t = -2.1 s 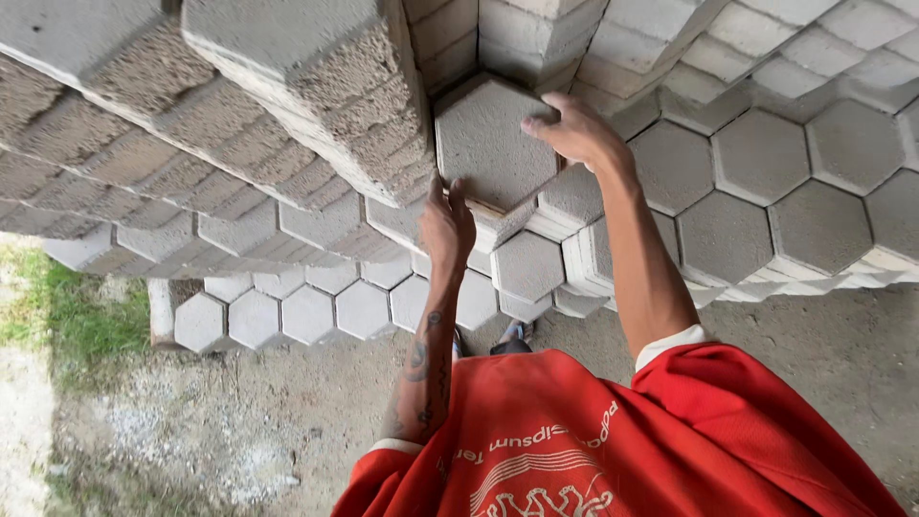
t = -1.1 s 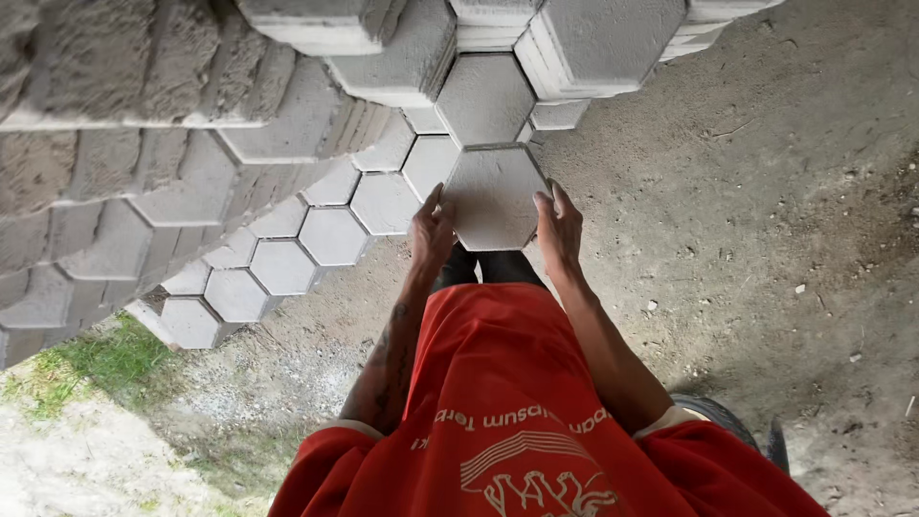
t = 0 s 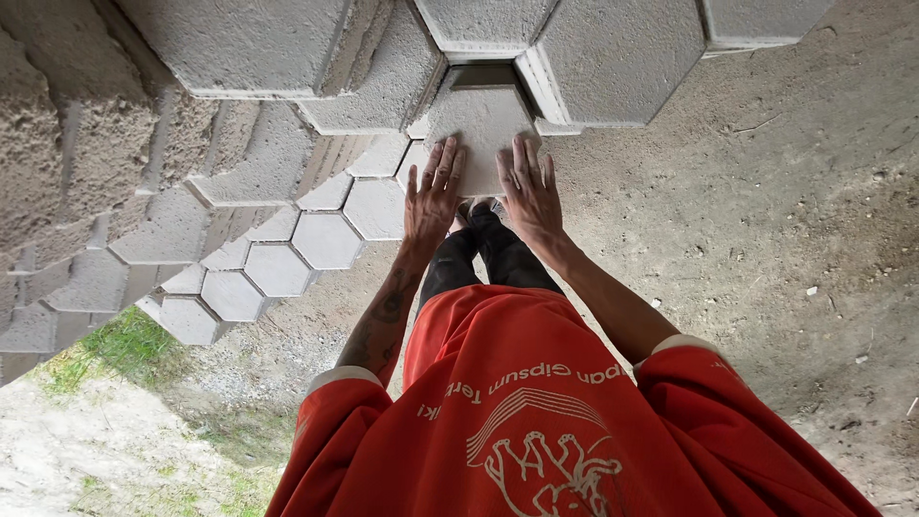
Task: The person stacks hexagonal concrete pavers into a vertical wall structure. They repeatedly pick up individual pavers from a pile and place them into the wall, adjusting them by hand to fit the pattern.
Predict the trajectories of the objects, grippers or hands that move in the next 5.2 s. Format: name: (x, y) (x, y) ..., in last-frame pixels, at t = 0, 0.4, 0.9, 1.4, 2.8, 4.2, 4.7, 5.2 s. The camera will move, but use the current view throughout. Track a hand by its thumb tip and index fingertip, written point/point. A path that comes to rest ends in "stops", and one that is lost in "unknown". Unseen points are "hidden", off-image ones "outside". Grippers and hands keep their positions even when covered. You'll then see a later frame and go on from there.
gray hexagonal concrete paver: (481, 139) (480, 115) (476, 120) (476, 120) hidden hidden hidden hidden
gray hexagonal concrete paver: (244, 36) (244, 36) (244, 36) (244, 36) (365, 198) (480, 139) (477, 138) (410, 245)
left hand: (466, 197)/(462, 154) (462, 174)/(461, 125) (443, 204)/(437, 166) (282, 238)/(294, 201) (308, 243)/(278, 195) (456, 201)/(454, 150) (458, 199)/(451, 145) (318, 215)/(324, 182)
right hand: (503, 193)/(496, 152) (503, 171)/(495, 130) (480, 180)/(484, 148) outside (435, 194)/(451, 130) (500, 199)/(496, 153) (499, 196)/(495, 144) (319, 9)/(333, 28)

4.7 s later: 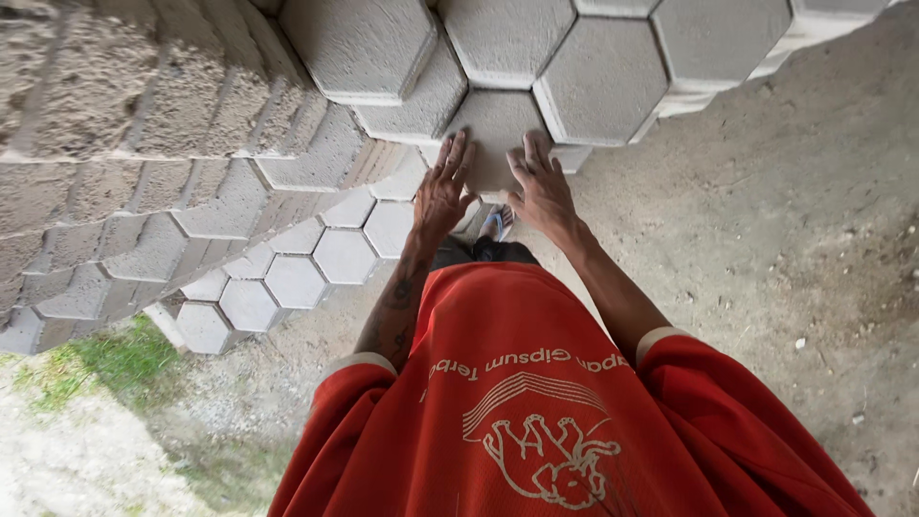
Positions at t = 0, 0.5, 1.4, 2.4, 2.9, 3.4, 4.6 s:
gray hexagonal concrete paver: (497, 139) (449, 188) (449, 188) hidden hidden hidden hidden
gray hexagonal concrete paver: (359, 37) (359, 37) (394, 98) (498, 167) (500, 163) (501, 143) hidden
left hand: (476, 196)/(475, 145) (376, 174)/(379, 156) (353, 142)/(322, 118) (465, 181)/(445, 154) (482, 221)/(480, 178) (486, 202)/(482, 156) outside
right hand: (510, 195)/(509, 151) (399, 27)/(403, 44) (428, 86)/(454, 58) (543, 173)/(558, 163) (515, 222)/(523, 187) (515, 204)/(524, 166) outside

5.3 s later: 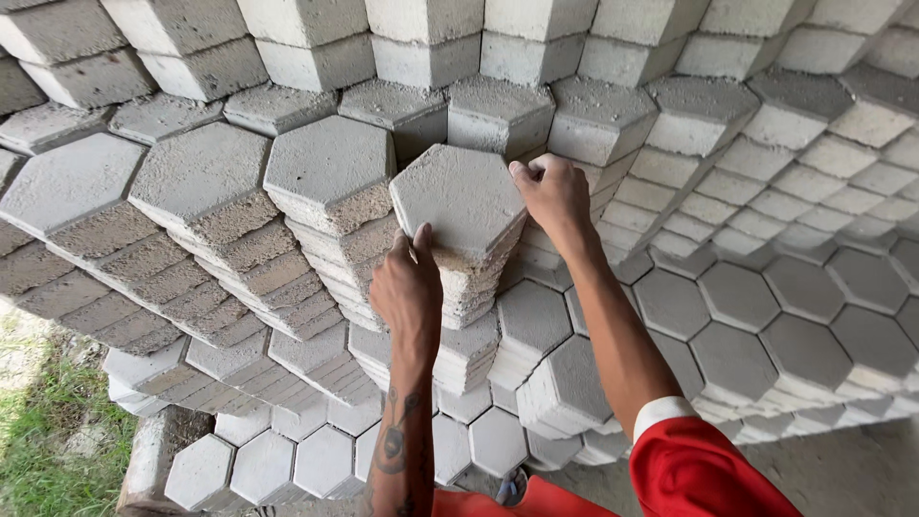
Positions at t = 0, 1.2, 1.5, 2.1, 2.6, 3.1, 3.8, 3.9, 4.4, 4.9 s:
gray hexagonal concrete paver: (458, 198) (475, 308) (498, 433) (486, 467) (495, 426) (494, 421) (498, 404) stops
gray hexagonal concrete paver: hidden (468, 211) (468, 211) (468, 211) (468, 211) (468, 211) (468, 211) (468, 211) (468, 211) (460, 234)
left hand: (425, 227)/(402, 239) (401, 343)/(390, 313) (445, 413)/(443, 395) (468, 439)/(467, 432) (482, 420)/(472, 401) (479, 435)/(490, 406) (476, 450)/(476, 419) (476, 458)/(470, 438) (459, 297)/(437, 276) (437, 261)/(413, 259)
right hand: (516, 167)/(532, 168) (520, 321)/(544, 300) (537, 440)/(556, 430) (513, 461)/(524, 463) (502, 429)/(528, 421) (504, 447)/(505, 418) (494, 452)/(505, 434) (490, 457)/(500, 444) (545, 239)/(544, 234) (499, 277)/(509, 275)

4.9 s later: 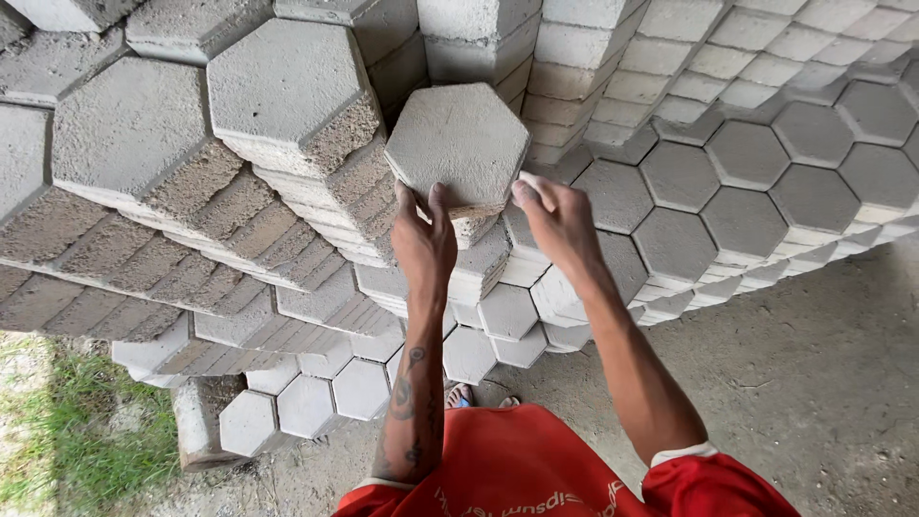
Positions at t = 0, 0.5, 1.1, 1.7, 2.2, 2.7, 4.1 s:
gray hexagonal concrete paver: (457, 144) (456, 146) (509, 285) (510, 364) (508, 333) (504, 338) (507, 305)
left hand: (435, 184)/(403, 186) (430, 188)/(413, 200) (464, 297)/(450, 276) (489, 341)/(486, 337) (498, 314)/(489, 303) (499, 339)/(503, 318) (447, 225)/(427, 209)
right hand: (516, 189)/(523, 184) (472, 96)/(474, 81) (569, 288)/(575, 269) (541, 346)/(545, 343) (532, 327)/(546, 318) (516, 352)/(518, 324) (517, 136)/(519, 135)

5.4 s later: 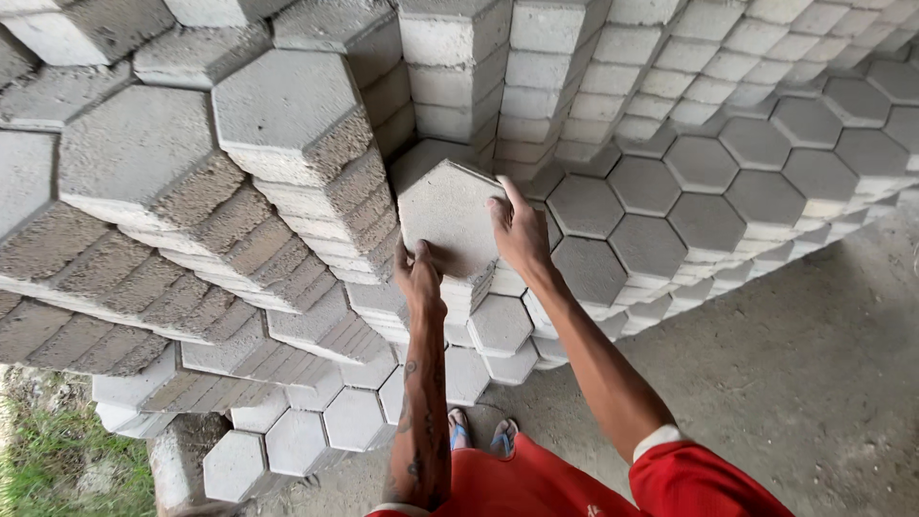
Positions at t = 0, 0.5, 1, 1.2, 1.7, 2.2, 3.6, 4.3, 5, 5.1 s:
gray hexagonal concrete paver: (452, 217) (502, 352) (507, 338) (507, 334) (505, 339) (506, 321) stops
gray hexagonal concrete paver: (428, 158) hidden hidden hidden hidden hidden (448, 185) (458, 205) (515, 324) (518, 320)
left hand: (417, 239)/(402, 230) (476, 347)/(465, 336) (491, 319)/(481, 317) (492, 313)/(480, 313) (498, 354)/(504, 328) (500, 333)/(503, 308) (428, 208)/(403, 210) (425, 232)/(411, 217) (487, 325)/(479, 316) (492, 322)/(484, 311)
right hand: (493, 202)/(497, 174) (535, 348)/(544, 334) (533, 334)/(540, 327) (531, 329)/(540, 322) (518, 357)/(519, 332) (519, 341)/(518, 315) (480, 223)/(485, 220) (494, 194)/(503, 179) (542, 330)/(548, 322) (543, 327)/(551, 321)

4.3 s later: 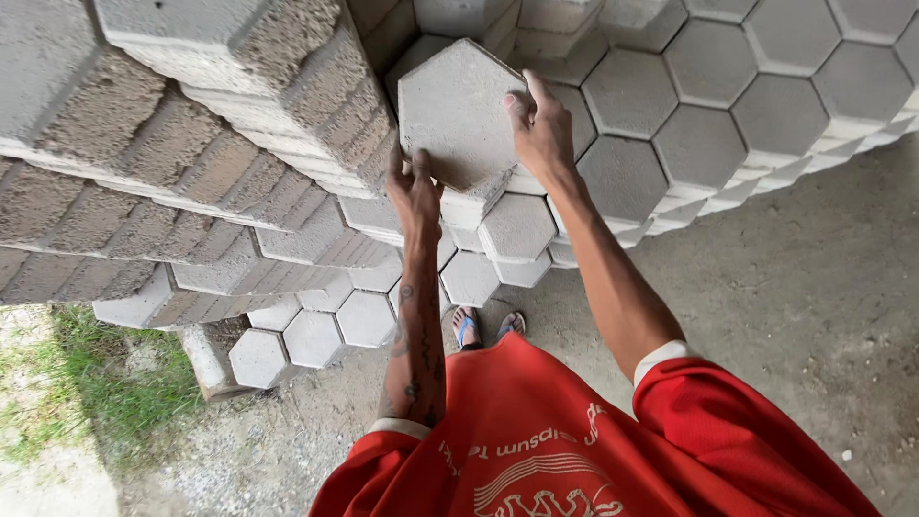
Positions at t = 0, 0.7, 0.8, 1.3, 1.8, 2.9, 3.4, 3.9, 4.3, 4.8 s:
gray hexagonal concrete paver: (462, 113) (529, 249) (532, 243) (527, 218) (526, 222) (516, 219) (516, 219) (516, 219) (516, 219) hidden
gray hexagonal concrete paver: (414, 60) (414, 60) (414, 60) (414, 60) (414, 60) (414, 60) (414, 60) (427, 101) (446, 111) (522, 205)
left hand: (420, 151)/(401, 128) (497, 248)/(489, 236) (504, 243)/(495, 229) (509, 229)/(488, 208) (514, 255)/(519, 230) (505, 227)/(499, 213) (398, 175)/(399, 168) (428, 145)/(427, 154) (433, 152)/(418, 150) (471, 228)/(458, 212)
right hand: (512, 97)/(526, 70) (560, 254)/(568, 244) (561, 249)/(570, 240) (545, 234)/(567, 222) (523, 259)/(531, 235) (530, 172)/(529, 165) (496, 71)/(501, 61) (507, 117)/(520, 120) (488, 95)/(502, 67) (549, 234)/(575, 213)

